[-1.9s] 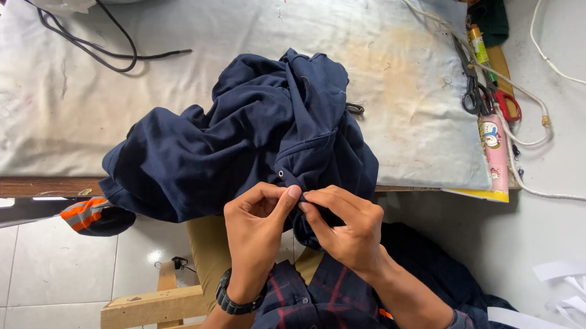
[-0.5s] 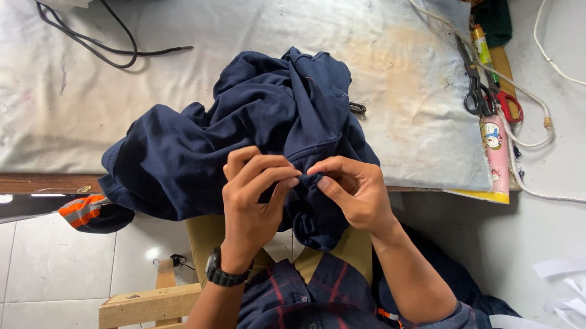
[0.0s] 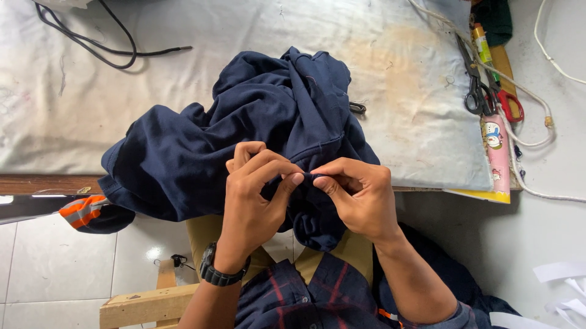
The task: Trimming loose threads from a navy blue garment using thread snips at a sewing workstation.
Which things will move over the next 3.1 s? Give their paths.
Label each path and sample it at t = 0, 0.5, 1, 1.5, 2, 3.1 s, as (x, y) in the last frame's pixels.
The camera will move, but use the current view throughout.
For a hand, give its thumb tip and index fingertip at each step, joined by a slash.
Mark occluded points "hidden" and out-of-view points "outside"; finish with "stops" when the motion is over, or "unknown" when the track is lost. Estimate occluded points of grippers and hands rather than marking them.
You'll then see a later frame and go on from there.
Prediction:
navy blue hoodie: (256, 142) (256, 141) (256, 138) (256, 140) (257, 141) (276, 151)
left hand: (302, 170)/(301, 179) (305, 172)/(302, 184) (316, 174)/(312, 180) (319, 177)/(316, 171) (306, 170)/(306, 176) outside
right hand: (316, 175)/(314, 174) (318, 180)/(312, 184) (324, 180)/(315, 185) (322, 175)/(319, 172) (320, 178)/(321, 176) (373, 168)/(375, 161)

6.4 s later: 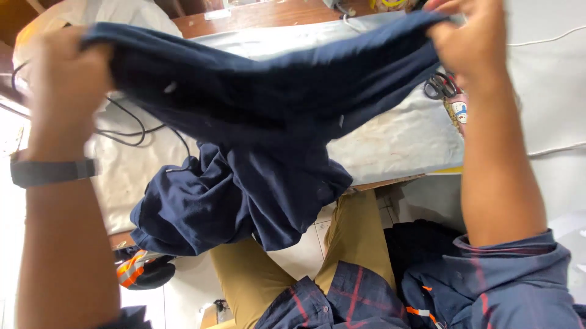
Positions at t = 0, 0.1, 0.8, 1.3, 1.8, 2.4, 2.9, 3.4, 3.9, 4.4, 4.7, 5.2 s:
navy blue hoodie: (261, 137) (261, 147) (266, 147) (271, 146) (259, 119) (260, 114) (254, 132) (251, 135) (249, 137) (282, 132) (291, 142) (284, 149)
black hoodie drawstring: (181, 140) (181, 140) (194, 66) (174, 151) stops
left hand: (104, 53)/(104, 62) (133, 53)/(135, 61) (153, 87)/(92, 127) (184, 46)/(186, 10) (3, 24)/(2, 22) outside (113, 28)/(76, 59) (74, 66)/(77, 99) (93, 78)/(81, 85) (210, 65)/(209, 49) (254, 168)/(239, 144) (252, 188)/(254, 180)
right hand: (429, 30)/(430, 14) (401, 50)/(393, 30) unknown

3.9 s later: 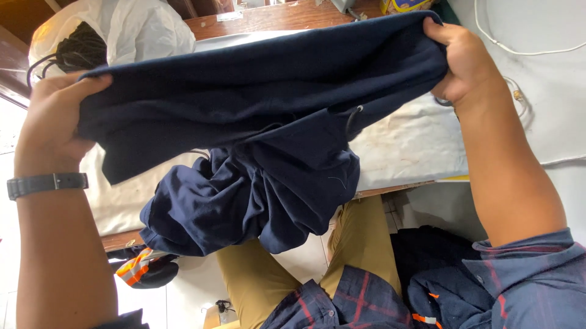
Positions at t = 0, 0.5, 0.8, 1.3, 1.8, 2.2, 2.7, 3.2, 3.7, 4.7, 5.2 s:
navy blue hoodie: (261, 142) (291, 136) (301, 147) (294, 153) (300, 145) (343, 141) (302, 160) (209, 189) (220, 150) (225, 162) (228, 161)
left hand: (109, 80)/(97, 86) (225, 70)/(225, 53) (263, 171)/(249, 147) (261, 192)/(264, 184) (300, 220)/(299, 198) (347, 225)/(294, 156) (245, 215)/(226, 191) (116, 251)/(105, 249) (139, 174)/(100, 163) (136, 150)/(95, 147) (190, 155)/(183, 158)
right hand: (423, 19)/(419, 28) outside (451, 42)/(455, 31) (296, 123)/(297, 109) (317, 114)/(307, 108) (352, 138)/(341, 134) (356, 104)/(355, 65) (308, 45)/(330, 63) (330, 41)/(331, 46) (359, 138)/(357, 130) (334, 140)/(326, 123)

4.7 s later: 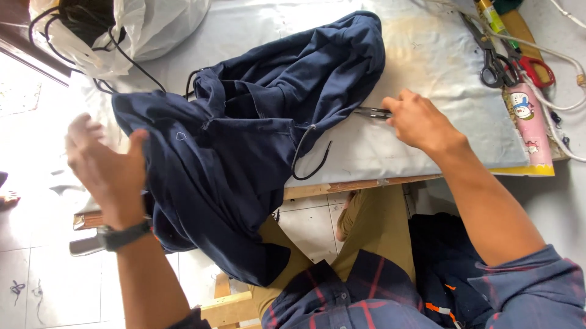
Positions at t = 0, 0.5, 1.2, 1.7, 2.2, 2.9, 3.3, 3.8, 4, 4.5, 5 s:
navy blue hoodie: (243, 142) (246, 141) (242, 148) (239, 151) (240, 147) (263, 140) (265, 139) (311, 138) (315, 138) (331, 137) (329, 135)
black thread snips: (375, 113) (364, 108) (216, 125) (216, 127) (254, 148) (372, 149) (339, 136) (549, 79) (460, 87) (401, 148) (391, 163)
left hand: (148, 125)/(103, 119) (206, 132)/(199, 135) (187, 120)/(185, 125) (196, 117)/(194, 126) (240, 139)/(240, 151) (338, 143)/(331, 154) (338, 143)/(330, 161) (360, 117)/(357, 134) (351, 115)/(350, 131) (369, 131)/(360, 142) (368, 148)/(359, 161)
right hand: (389, 121)/(388, 111) (365, 123)/(359, 104) (227, 131)/(228, 120) (216, 132)/(216, 125) (255, 151)/(247, 135) (345, 161)/(349, 152) (334, 144)/(341, 139) (477, 77)/(486, 81) (426, 106)/(438, 86) (393, 156)/(394, 140) (387, 174)/(386, 157)

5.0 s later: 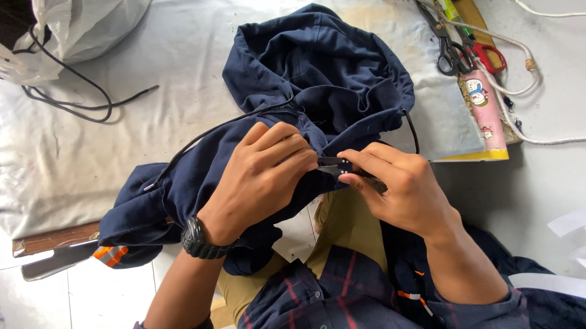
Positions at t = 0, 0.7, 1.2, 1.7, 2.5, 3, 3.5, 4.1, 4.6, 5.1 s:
navy blue hoodie: (279, 137) (279, 137) (276, 135) (275, 133) (275, 134) (272, 138) (272, 137) (271, 139) stops
black thread snips: (341, 165) (329, 170) (324, 170) (325, 170) (324, 175) (320, 178) (323, 173) (325, 173) (330, 177) (325, 171)
left hand: (317, 151)/(309, 164) (314, 151)/(310, 168) (312, 149)/(307, 166) (304, 149)/(298, 165) (304, 149)/(301, 172) (306, 151)/(301, 171) (307, 152)/(299, 168) (301, 156)/(296, 172) stops
right hand: (343, 173)/(341, 156) (327, 175)/(327, 165) (321, 175)/(320, 162) (326, 178)/(324, 161) (318, 183)/(318, 167) (312, 184)/(313, 167) (320, 183)/(316, 160) (322, 183)/(323, 160) (326, 181)/(326, 165) (328, 171)/(327, 161)

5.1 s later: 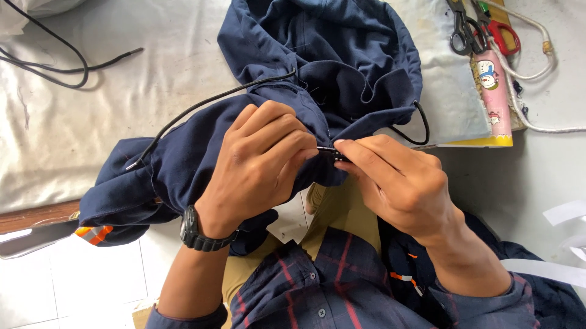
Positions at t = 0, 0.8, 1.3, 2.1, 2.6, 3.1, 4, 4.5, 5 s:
navy blue hoodie: (275, 114) (272, 118) (273, 115) (281, 122) (281, 122) (283, 124) (290, 118) (285, 121) (289, 126)
black thread snips: (337, 154) (346, 149) (343, 153) (346, 179) (348, 161) (359, 149) (344, 165) (327, 161) (377, 124)
left hand: (316, 141)/(307, 153) (301, 133)/(297, 148) (308, 138)/(306, 152) (229, 98)/(233, 111) (238, 126)/(229, 127) (323, 164)/(320, 161) (317, 150)/(309, 161) (289, 146)/(285, 160) (175, 98)/(169, 71)
right hand: (340, 154)/(340, 143) (347, 151)/(351, 139) (340, 159)/(342, 140) (342, 184)/(342, 174) (345, 168)/(345, 155) (350, 150)/(350, 140) (345, 168)/(342, 153) (337, 165)/(334, 151) (374, 130)/(379, 117)

